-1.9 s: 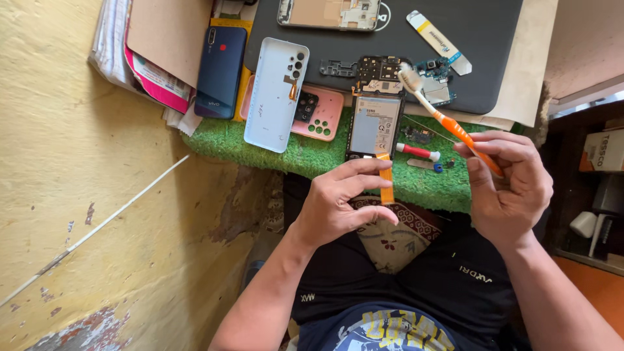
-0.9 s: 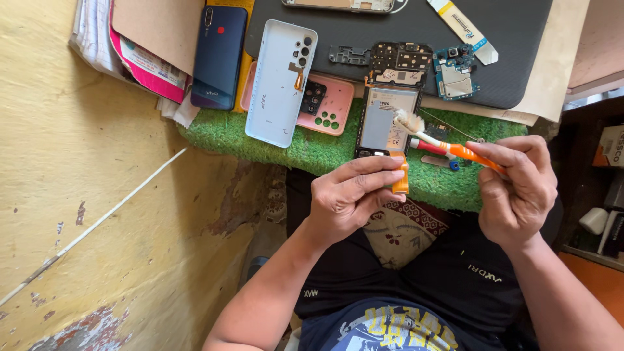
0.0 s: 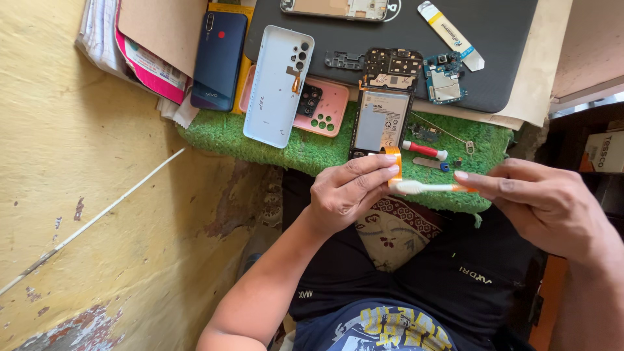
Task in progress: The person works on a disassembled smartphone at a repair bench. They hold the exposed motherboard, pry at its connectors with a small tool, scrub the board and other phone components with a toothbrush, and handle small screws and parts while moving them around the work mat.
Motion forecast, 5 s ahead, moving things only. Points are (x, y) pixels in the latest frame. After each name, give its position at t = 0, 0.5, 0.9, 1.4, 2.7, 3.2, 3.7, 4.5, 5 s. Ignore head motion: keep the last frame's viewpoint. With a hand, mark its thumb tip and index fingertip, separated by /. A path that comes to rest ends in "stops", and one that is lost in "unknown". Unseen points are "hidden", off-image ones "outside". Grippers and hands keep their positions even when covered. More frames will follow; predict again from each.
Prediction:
orange and white toothbrush: (468, 187) (462, 196) (469, 193) (464, 197) (461, 179) (459, 188) (462, 187) (460, 187) (447, 194)
left hand: (398, 185)/(395, 168) (396, 183)/(395, 168) (397, 185)/(395, 169) (399, 186)/(395, 169) (393, 178)/(392, 164) (387, 172)/(391, 160) stops
right hand: (487, 198)/(460, 177) (488, 208)/(449, 183) (491, 200)/(460, 178) (485, 206)/(452, 183) (480, 183)/(449, 165) (481, 193)/(450, 171) (481, 190)/(453, 172) (480, 191)/(449, 174) (478, 198)/(441, 179)

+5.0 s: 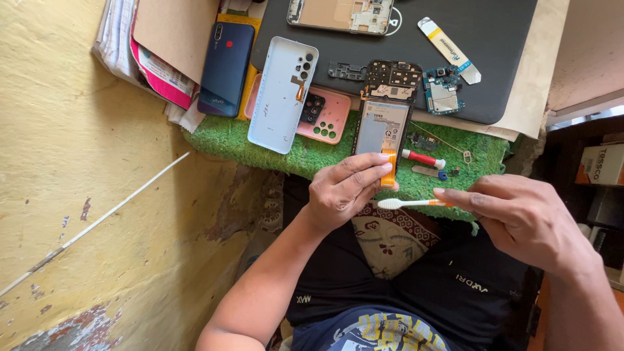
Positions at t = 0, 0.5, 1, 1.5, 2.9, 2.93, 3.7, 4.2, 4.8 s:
orange and white toothbrush: (445, 203) (448, 193) (450, 189) (452, 197) (453, 192) (454, 188) (445, 207) (435, 184) (440, 172)
left hand: (390, 181)/(388, 165) (383, 179)/(390, 167) (392, 185)/(391, 170) (388, 179)/(391, 166) (381, 177)/(389, 164) (384, 178)/(390, 165) (387, 175)/(390, 163) (363, 149)/(374, 138) (362, 145)/(369, 131)
right hand: (475, 207)/(439, 188) (477, 197)/(442, 179) (479, 188)/(445, 175) (475, 194)/(443, 180) (477, 195)/(446, 176) (477, 194)/(446, 176) (473, 212)/(435, 193) (462, 185)/(435, 175) (464, 174)/(443, 164)

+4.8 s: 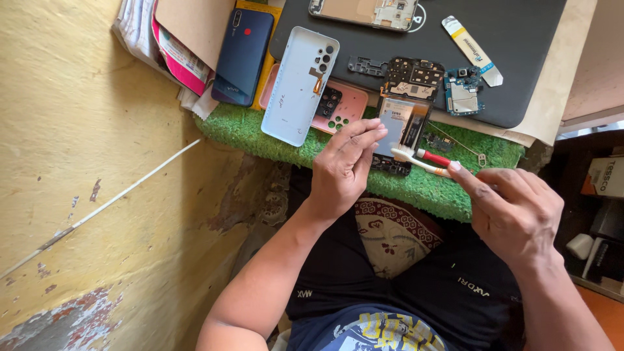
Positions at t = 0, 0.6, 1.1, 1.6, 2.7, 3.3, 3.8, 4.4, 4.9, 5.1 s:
orange and white toothbrush: (450, 175) (447, 180) (500, 159) (533, 148) (487, 180) (485, 182) (515, 160) (501, 181) (518, 168) (518, 152)
opened phone chassis with battery and orange flex cable: (403, 116) (403, 116) (400, 115) (393, 118) (420, 185) (423, 192) (422, 190) (413, 179) (409, 178) (416, 181)
left hand: (374, 143)/(383, 128) (374, 143)/(383, 129) (393, 132)/(368, 107) (390, 131)/(379, 120) (416, 208)/(416, 147) (418, 215)/(422, 155) (419, 212)/(422, 153) (410, 200)/(411, 143) (409, 200)/(407, 141) (414, 204)/(414, 145)
right hand: (474, 177)/(454, 166) (468, 178)/(452, 170) (512, 161)/(510, 150) (537, 146)/(539, 143) (498, 181)/(487, 168) (493, 184)/(485, 170) (523, 162)/(515, 145) (498, 181)/(492, 167) (524, 160)/(511, 152) (536, 156)/(529, 139)

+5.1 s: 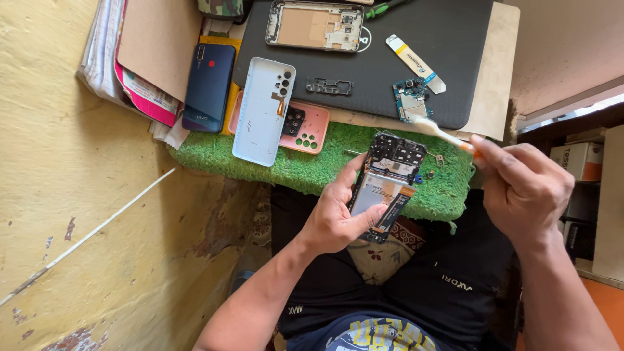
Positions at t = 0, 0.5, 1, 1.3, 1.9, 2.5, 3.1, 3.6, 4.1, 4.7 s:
orange and white toothbrush: (472, 149) (491, 89) (417, 49) stops
opened phone chassis with battery and orange flex cable: (385, 186) (380, 180) (362, 173) (356, 170) (375, 187) (393, 218) (399, 223) (398, 232) (354, 182) (347, 169)
small metal pry tool with blue end: (406, 176) (406, 176) (406, 176) (406, 176) (422, 179) (444, 182) (440, 188) (440, 189) (440, 162) (419, 169)
left hand: (386, 208)/(380, 152) (381, 201)/(370, 145) (372, 205)/(354, 140) (373, 204)/(347, 136) (382, 215)/(365, 146) (391, 249)/(389, 170) (397, 255)/(391, 177) (397, 263)/(389, 180) (363, 203)/(337, 146) (353, 180)/(332, 129)
right hand: (491, 151)/(481, 137) (507, 106)/(496, 80) (446, 80)/(440, 88) (426, 179)/(426, 171) (423, 179)/(426, 175) (458, 186)/(462, 175) (460, 198)/(456, 185) (456, 192)/(455, 185) (449, 164)/(449, 159) (424, 170)/(424, 165)

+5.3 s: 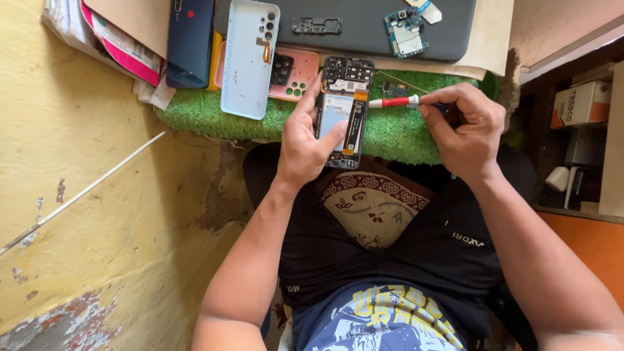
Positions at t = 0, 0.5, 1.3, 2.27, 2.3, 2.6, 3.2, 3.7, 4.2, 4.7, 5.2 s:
opened phone chassis with battery and orange flex cable: (342, 112) (339, 111) (337, 108) (338, 107) (337, 107) (339, 111) (353, 144) (360, 168) (357, 168) (358, 172) (343, 133)
left hand: (348, 124)/(326, 72) (348, 121)/(326, 69) (336, 122)/(312, 73) (336, 119)/(315, 76) (335, 119)/(314, 76) (334, 124)/(314, 80) (337, 162)/(324, 122) (335, 158)/(324, 142) (333, 165)/(323, 147) (330, 166)/(319, 145) (338, 152)/(319, 105)
right hand: (425, 104)/(428, 104) (411, 108)/(415, 101) (421, 103)/(426, 97) (406, 163)/(400, 162) (399, 177)/(392, 177) (340, 171)/(343, 166) (339, 110)/(344, 109) (343, 106)/(346, 105) (336, 102)/(340, 101) (339, 112)/(341, 110) (347, 207)/(345, 205)

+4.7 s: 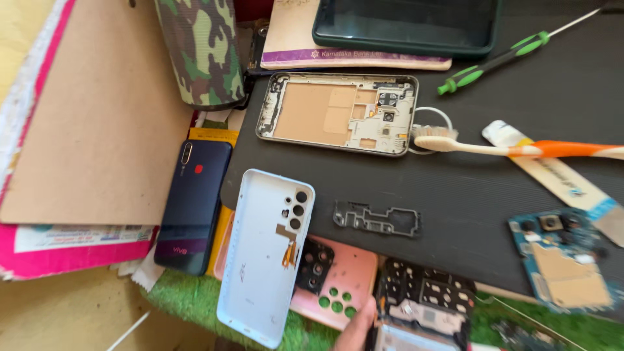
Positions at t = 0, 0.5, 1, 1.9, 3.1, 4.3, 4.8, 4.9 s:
opened phone chassis with battery and orange flex cable: (421, 322) (412, 346) (413, 328) (430, 311) (446, 332) (370, 315) (358, 301) (361, 305)
small metal pry tool with blue end: outside outside outside outside (569, 348) outside hidden hidden
small red and white screwdriver: outside outside outside outside outside outside outside (514, 338)
left hand: (382, 310)/(367, 268) outside/(373, 287) (425, 349)/(375, 276) (449, 331)/(382, 263) outside/(413, 273) outside/(346, 237) outside/(320, 252) outside/(321, 254)
right hand: (393, 224)/(396, 220) outside (532, 324)/(538, 304) (517, 290)/(555, 273) (560, 312)/(561, 299) (564, 344)/(561, 324) outside outside

